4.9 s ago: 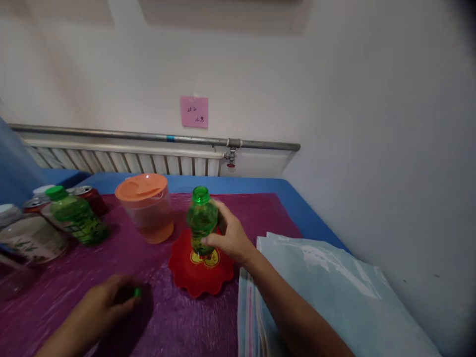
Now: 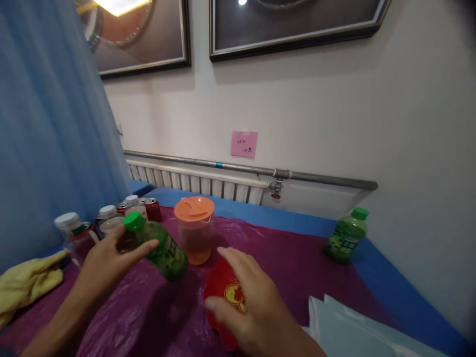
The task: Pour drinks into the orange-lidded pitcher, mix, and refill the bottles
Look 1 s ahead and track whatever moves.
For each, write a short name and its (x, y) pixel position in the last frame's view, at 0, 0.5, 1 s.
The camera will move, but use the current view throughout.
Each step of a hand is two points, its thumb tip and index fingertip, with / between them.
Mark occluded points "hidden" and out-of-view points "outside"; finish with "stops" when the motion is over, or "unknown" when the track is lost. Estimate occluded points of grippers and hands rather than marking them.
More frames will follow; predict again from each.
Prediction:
green tea bottle: (159, 248) (206, 277) (236, 256)
green bottle cap: (134, 221) (171, 261) (205, 237)
left hand: (158, 238)/(147, 223) (167, 269)/(167, 245) (182, 331)/(191, 313)
right hand: (210, 297)/(213, 248) (220, 302)/(207, 256) (252, 279)/(237, 239)

